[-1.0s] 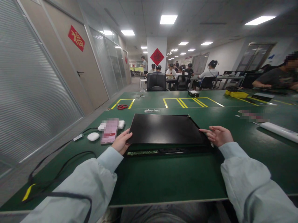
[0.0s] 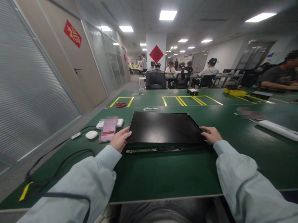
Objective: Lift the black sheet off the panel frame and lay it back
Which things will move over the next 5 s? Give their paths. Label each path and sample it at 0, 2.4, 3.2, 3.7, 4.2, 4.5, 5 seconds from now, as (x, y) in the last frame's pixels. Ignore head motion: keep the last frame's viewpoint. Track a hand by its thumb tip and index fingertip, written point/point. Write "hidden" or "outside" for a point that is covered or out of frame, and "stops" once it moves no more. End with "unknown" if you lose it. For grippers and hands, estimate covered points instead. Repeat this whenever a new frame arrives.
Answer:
left hand: (133, 133)/(132, 126) (137, 149)/(140, 138) (137, 148)/(141, 142) (137, 148)/(140, 144) (134, 138)/(135, 132) (130, 138)/(130, 135) (129, 132)/(132, 128)

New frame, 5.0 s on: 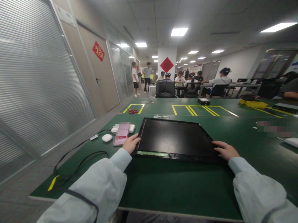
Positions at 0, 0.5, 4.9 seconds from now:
black sheet: (174, 136) (173, 136) (234, 133)
left hand: (140, 138)/(143, 135) (142, 135)/(139, 133) (148, 152)/(149, 143)
right hand: (215, 147)/(211, 144) (215, 148)/(211, 144) (234, 143)/(239, 141)

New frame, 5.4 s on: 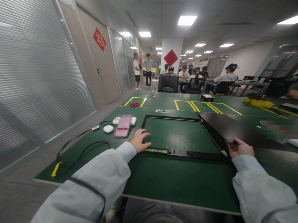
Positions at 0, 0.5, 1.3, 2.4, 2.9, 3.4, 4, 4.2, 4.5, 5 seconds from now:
black sheet: (227, 128) (217, 125) (198, 126) (172, 123) (172, 121) (174, 126) (176, 129) stops
left hand: (149, 144)/(150, 136) (148, 141)/(149, 135) (143, 127)/(139, 123) (134, 124)/(135, 117) (135, 123)/(137, 116) (142, 132)/(141, 123) (143, 135)/(140, 127) (143, 136)/(141, 128) stops

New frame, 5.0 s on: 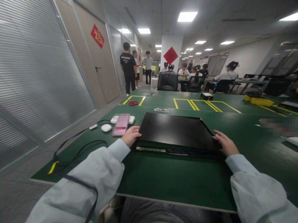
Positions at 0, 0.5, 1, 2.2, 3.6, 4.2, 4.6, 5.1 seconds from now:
right hand: (215, 135)/(212, 131) (214, 135)/(212, 132) (213, 138)/(213, 136) (210, 140)/(210, 137) (211, 138)/(210, 137) (211, 139)/(209, 139) (211, 139)/(210, 141) (214, 140)/(212, 139)

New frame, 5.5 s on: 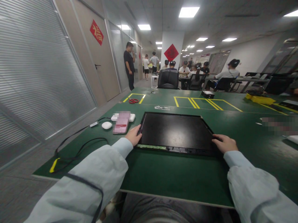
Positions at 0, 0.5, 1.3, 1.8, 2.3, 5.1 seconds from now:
left hand: (142, 135)/(142, 127) (142, 130)/(142, 119) (143, 129)/(140, 123) (144, 125)/(145, 122) (145, 129)/(146, 123) (149, 141)/(147, 132)

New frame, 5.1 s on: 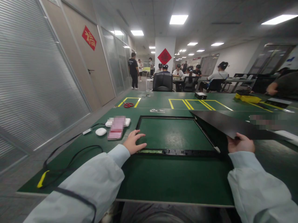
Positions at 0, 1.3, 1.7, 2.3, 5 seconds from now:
left hand: (145, 145)/(144, 137) (145, 145)/(144, 137) (144, 142)/(144, 136) (137, 129)/(136, 125) (136, 134)/(136, 127)

